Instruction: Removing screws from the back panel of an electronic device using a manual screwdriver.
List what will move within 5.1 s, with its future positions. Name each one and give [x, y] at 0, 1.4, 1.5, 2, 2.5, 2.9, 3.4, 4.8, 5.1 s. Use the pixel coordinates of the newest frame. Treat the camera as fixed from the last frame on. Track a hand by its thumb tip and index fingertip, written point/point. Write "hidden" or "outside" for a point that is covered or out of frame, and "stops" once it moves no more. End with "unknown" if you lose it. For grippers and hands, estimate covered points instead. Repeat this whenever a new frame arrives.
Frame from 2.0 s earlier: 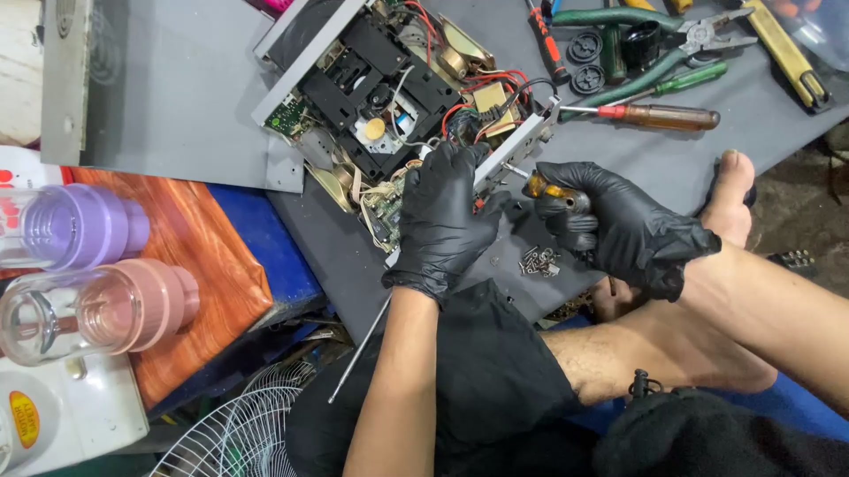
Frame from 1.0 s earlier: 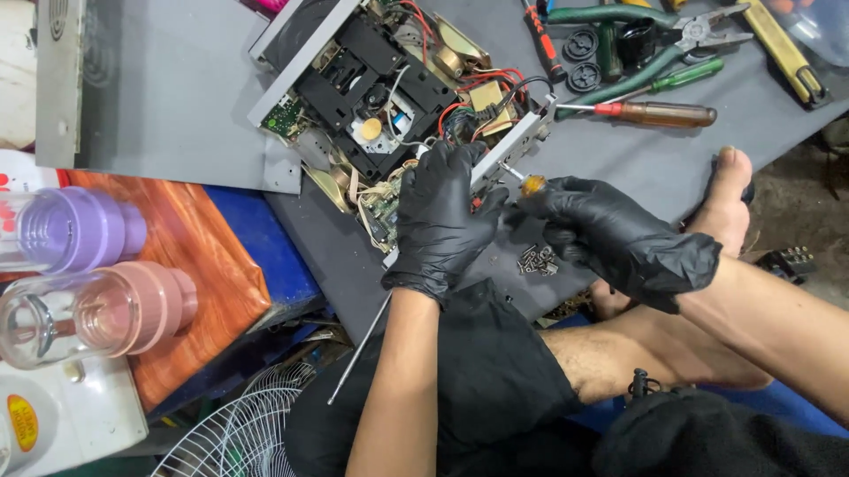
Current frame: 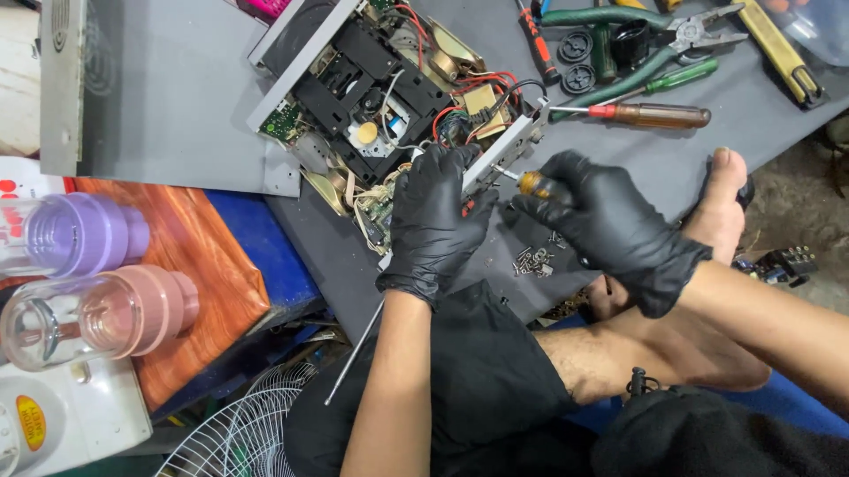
stubby amber-handled screwdriver: [533, 186] [534, 184] [536, 185] [524, 189] [529, 193] [523, 190] [550, 180] [564, 155] [564, 155]
right hand: [523, 200]/[540, 177] [517, 196]/[523, 189] [511, 197]/[525, 181] [534, 175]/[533, 195] [519, 206]/[525, 197] [523, 199]/[525, 199] [533, 196]/[537, 161] [515, 212]/[520, 208] [522, 210]/[514, 207]

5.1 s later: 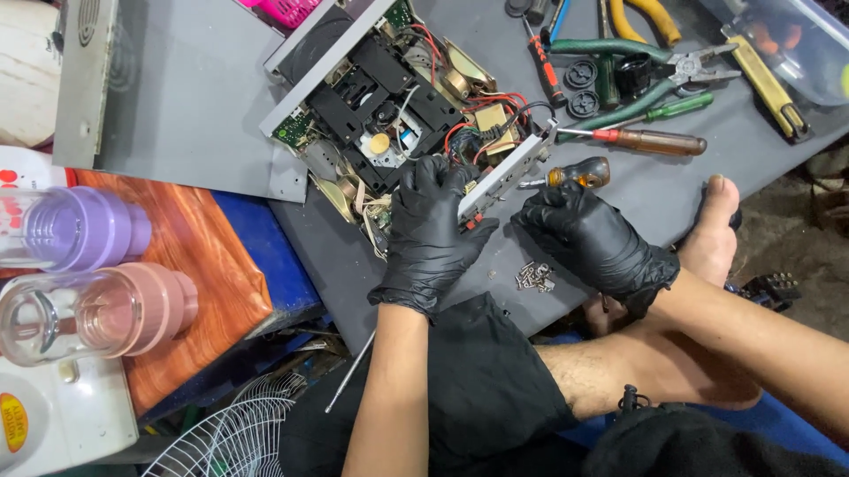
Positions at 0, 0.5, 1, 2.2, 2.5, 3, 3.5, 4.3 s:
left hand: [495, 226]/[473, 169] [486, 222]/[468, 166] [483, 206]/[480, 200] [480, 227]/[470, 220] [483, 221]/[475, 211] [476, 224]/[465, 159] [478, 218]/[471, 163] [477, 221]/[470, 166]
right hand: [526, 224]/[519, 221] [494, 209]/[505, 210] [489, 210]/[503, 204] [490, 215]/[499, 205] [486, 222]/[491, 213] [479, 200]/[483, 207] [479, 195]/[482, 204] [474, 184]/[476, 198]

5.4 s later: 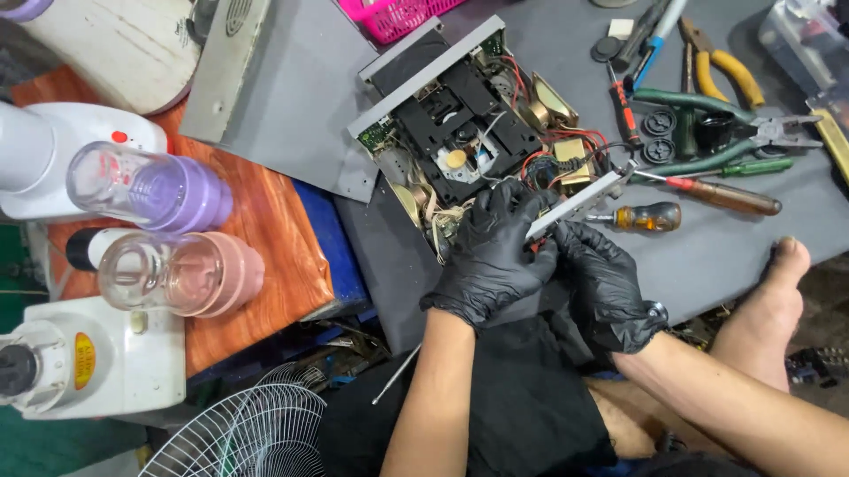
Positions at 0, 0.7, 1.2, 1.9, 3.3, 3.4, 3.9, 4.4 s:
stubby amber-handled screwdriver: [643, 217] [643, 217] [643, 217] [668, 212] [615, 246] [605, 248] stops
left hand: [551, 250]/[547, 197] [548, 254]/[549, 196] [546, 250]/[551, 192] [538, 253]/[547, 203] [556, 226]/[553, 196] stops
right hand: [548, 213]/[544, 219] [554, 219]/[549, 228] [560, 220]/[561, 218] [578, 219]/[587, 222] [617, 254]/[609, 241] [604, 264]/[604, 233] [601, 266]/[605, 234] [595, 269]/[602, 237]

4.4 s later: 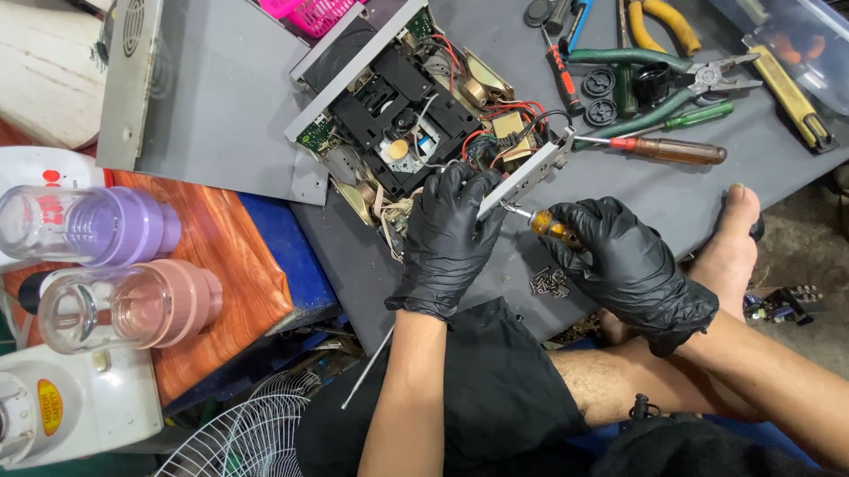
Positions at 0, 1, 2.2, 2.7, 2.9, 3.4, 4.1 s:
stubby amber-handled screwdriver: [549, 227] [546, 228] [529, 234] [539, 255] [530, 239] [552, 250] [531, 257]
left hand: [497, 211]/[495, 177] [497, 219]/[498, 173] [533, 235]/[523, 230] [533, 234]/[537, 249] [537, 238]/[548, 253] [535, 229]/[538, 240] [525, 232]/[533, 230]
right hand: [546, 243]/[549, 210] [530, 238]/[538, 217] [547, 249]/[539, 218] [539, 279]/[528, 259] [565, 262]/[532, 256] [540, 297]/[543, 251] [549, 282]/[531, 248]

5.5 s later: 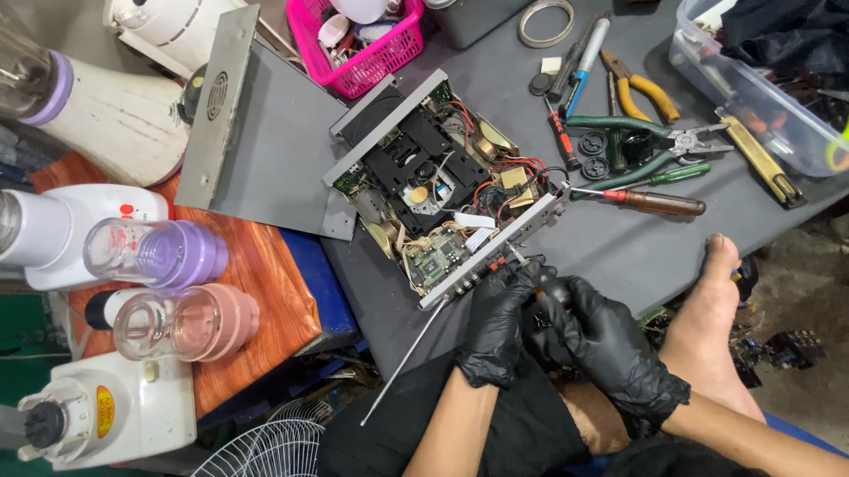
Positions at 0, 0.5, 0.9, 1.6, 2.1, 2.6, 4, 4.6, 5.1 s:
left hand: [537, 268]/[543, 260] [518, 259]/[514, 269] [506, 255]/[505, 215] [509, 255]/[504, 224] [513, 260]/[502, 223] [510, 262]/[502, 223] [514, 259]/[498, 227] [508, 260]/[497, 226] [508, 265]/[496, 231]
right hand: [551, 313]/[549, 294] [553, 305]/[549, 288] [656, 259]/[640, 257] [545, 299]/[545, 267] [550, 282]/[541, 281] [530, 294]/[537, 280] [546, 301]/[548, 259] [544, 291]/[548, 276] [544, 302]/[553, 267]

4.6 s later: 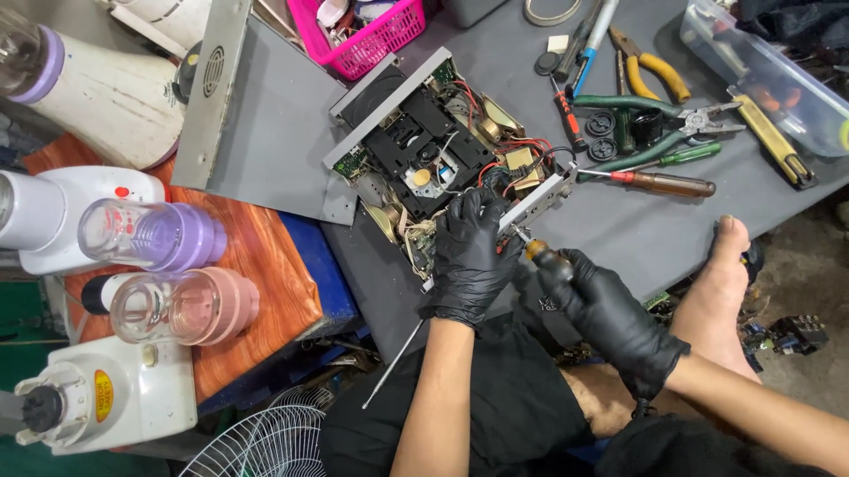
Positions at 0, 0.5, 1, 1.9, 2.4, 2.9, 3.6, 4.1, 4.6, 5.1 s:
right hand: [550, 275]/[554, 260] [550, 287]/[559, 251] [554, 245]/[562, 280] [556, 239]/[569, 266] [541, 279]/[549, 270] [540, 268]/[543, 259] [527, 277]/[540, 266] [533, 244]/[561, 268] [533, 273]/[545, 248] [540, 273]/[547, 246]

